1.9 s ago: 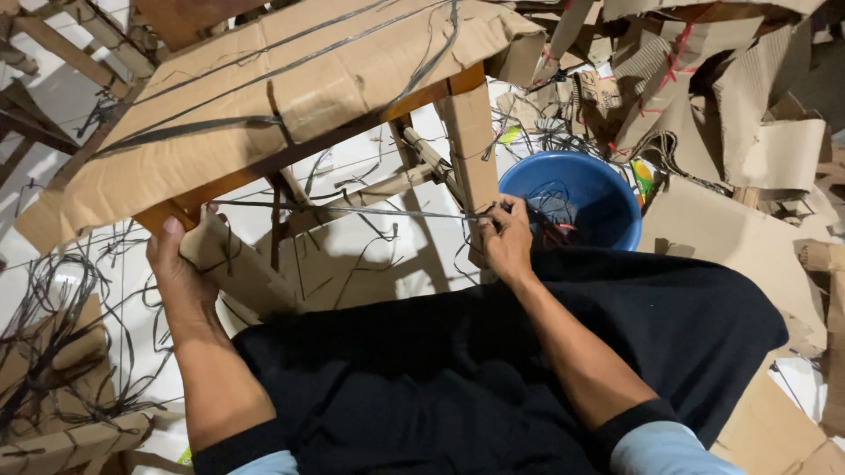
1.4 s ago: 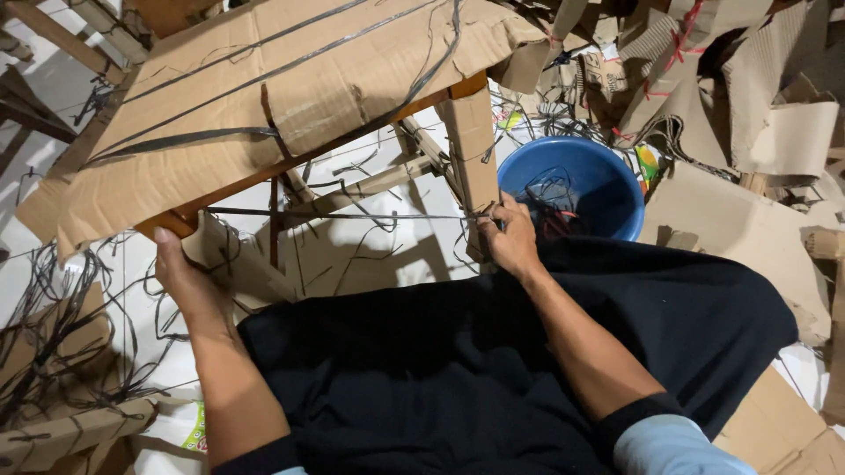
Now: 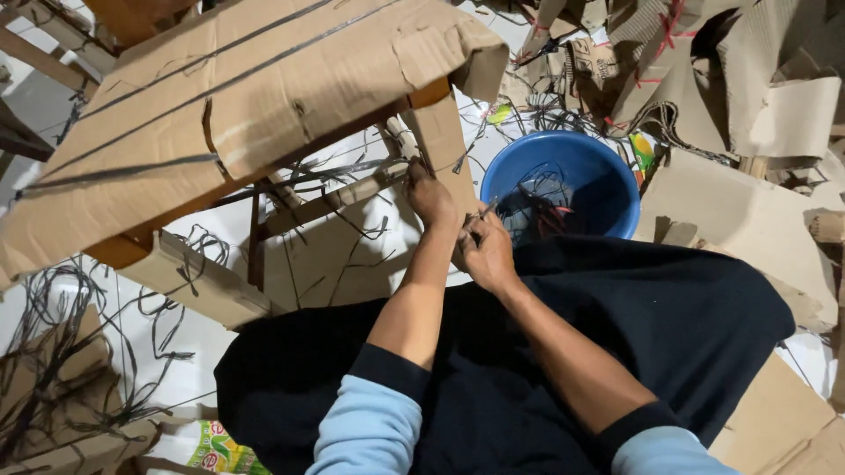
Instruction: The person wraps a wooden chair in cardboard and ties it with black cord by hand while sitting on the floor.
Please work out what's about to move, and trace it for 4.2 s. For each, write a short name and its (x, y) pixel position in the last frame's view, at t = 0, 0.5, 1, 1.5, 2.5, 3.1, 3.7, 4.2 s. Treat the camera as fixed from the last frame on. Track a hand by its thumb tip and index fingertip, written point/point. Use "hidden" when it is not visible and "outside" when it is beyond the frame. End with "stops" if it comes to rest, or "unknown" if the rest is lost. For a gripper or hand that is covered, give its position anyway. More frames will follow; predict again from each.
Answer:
cardboard-wrapped wooden chair: (244, 99) (253, 123) (250, 123) (249, 122) (260, 124) (261, 132) (261, 118) (254, 131)
long black cord: (337, 173) (347, 178) (341, 179) (347, 181) (364, 179) (493, 179) (521, 94) (508, 60)
left hand: (418, 168)/(415, 157) (416, 177)/(424, 171) (415, 175)/(422, 173) (418, 151)/(438, 143) (472, 177)/(458, 162) (472, 178)/(457, 166) (480, 181)/(463, 169) (474, 184)/(455, 162)
right hand: (462, 232)/(460, 235) (467, 221)/(468, 236) (463, 195)/(456, 187) (462, 199)/(454, 186) (454, 181)/(452, 174) (517, 145)/(521, 160) (548, 69)/(545, 92) (528, 46)/(525, 61)

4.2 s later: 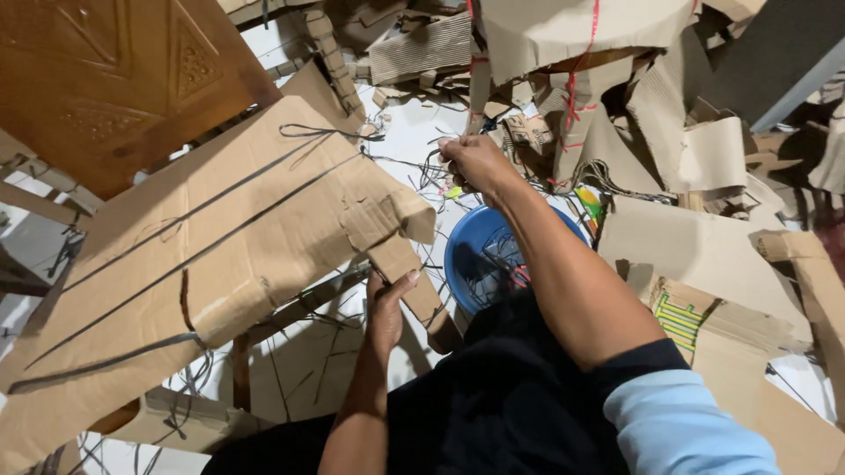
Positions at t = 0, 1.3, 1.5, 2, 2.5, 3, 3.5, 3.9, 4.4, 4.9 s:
cardboard-wrapped wooden chair: (205, 264) (244, 269) (241, 286) (243, 295) (255, 302) stops
long black cord: (433, 161) (155, 413) (154, 428) (174, 439) (192, 440) (196, 436) (129, 472) (198, 428) (183, 256) (244, 206)
left hand: (421, 271)/(403, 251) (451, 304)/(441, 286) (428, 311)/(417, 292) (435, 323)/(425, 310) (436, 339)/(426, 334) (441, 404)/(429, 402) (227, 460)/(197, 440) (181, 440)/(175, 455) (175, 260)/(166, 265) (239, 210)/(238, 207)
right hand: (447, 148)/(447, 160) (365, 187)/(370, 194) (362, 208)/(368, 214) (374, 226)/(377, 231) (385, 239)/(386, 246) (382, 238)/(383, 244) (384, 240)/(383, 245) (385, 238)/(384, 245) (372, 235)/(386, 248) (401, 143)/(400, 150)

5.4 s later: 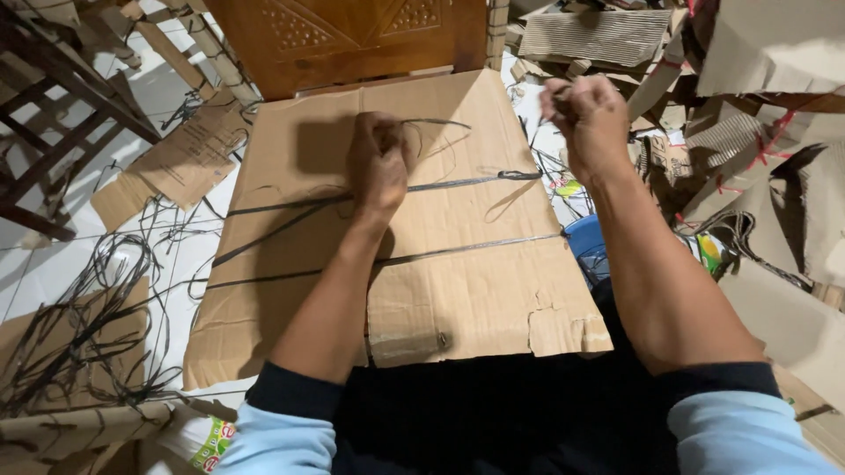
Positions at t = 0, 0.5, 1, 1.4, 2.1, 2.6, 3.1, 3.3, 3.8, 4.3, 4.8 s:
long black cord: (409, 123) (345, 200) (334, 204) (344, 186) (330, 196) (332, 182) (345, 88) (374, 96) (397, 146) (403, 142) (404, 141)
left hand: (392, 132)/(393, 121) (416, 137)/(418, 139) (394, 172)/(400, 157) (250, 208)/(258, 194) (196, 256)/(208, 254) (204, 209)/(202, 215) (272, 120)/(276, 131) (345, 114)/(351, 121) (499, 103)/(498, 117) (518, 132)/(513, 145) (503, 104)/(510, 123)
right hand: (571, 85)/(572, 93) (443, 148)/(459, 164) (453, 140)/(479, 156) (448, 146)/(467, 165) (447, 151)/(467, 165) (451, 149)/(468, 164) (478, 123)/(481, 142) (488, 112)/(489, 130) (537, 64)/(539, 86) (519, 59)/(529, 83) (536, 67)/(528, 74)

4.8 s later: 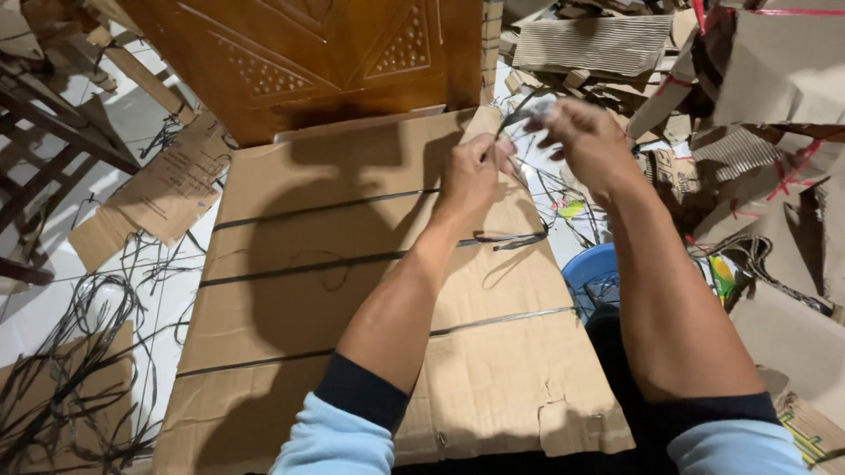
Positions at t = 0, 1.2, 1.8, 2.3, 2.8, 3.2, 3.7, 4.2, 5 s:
long black cord: (396, 195) (392, 189) (374, 191) (357, 196) (374, 179) (381, 182) (412, 191) (411, 190) (402, 191)
left hand: (504, 153)/(513, 173) (479, 125)/(492, 145) (469, 140)/(475, 160) (472, 144)/(473, 157) (475, 147)/(475, 155) (486, 146)/(493, 151) (524, 174)/(525, 175) (519, 150)/(517, 168) (494, 125)/(500, 146)
right hand: (541, 114)/(531, 118) (512, 118)/(499, 114) (491, 121)/(506, 140) (501, 145)/(499, 161) (492, 138)/(486, 167) (484, 122)/(489, 142) (535, 173)/(530, 185) (536, 157)/(528, 172) (511, 152)/(506, 160)

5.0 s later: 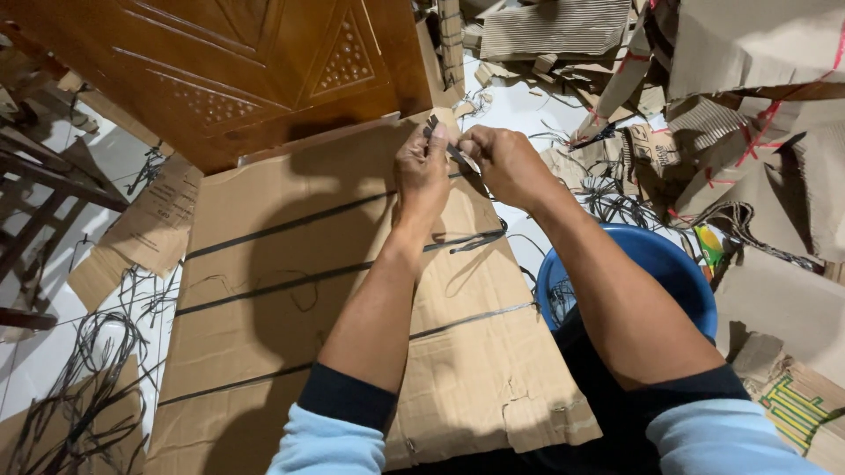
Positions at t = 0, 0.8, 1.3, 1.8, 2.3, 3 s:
left hand: (442, 126)/(451, 146) (472, 154)/(472, 162) (466, 141)/(473, 159) (464, 138)/(470, 158) (457, 139)/(461, 157) (481, 162)/(470, 172)
right hand: (468, 149)/(465, 158) (469, 124)/(464, 133) (490, 168)/(491, 180) (501, 138)/(498, 155) (503, 151)/(501, 166) (476, 99)/(477, 127)

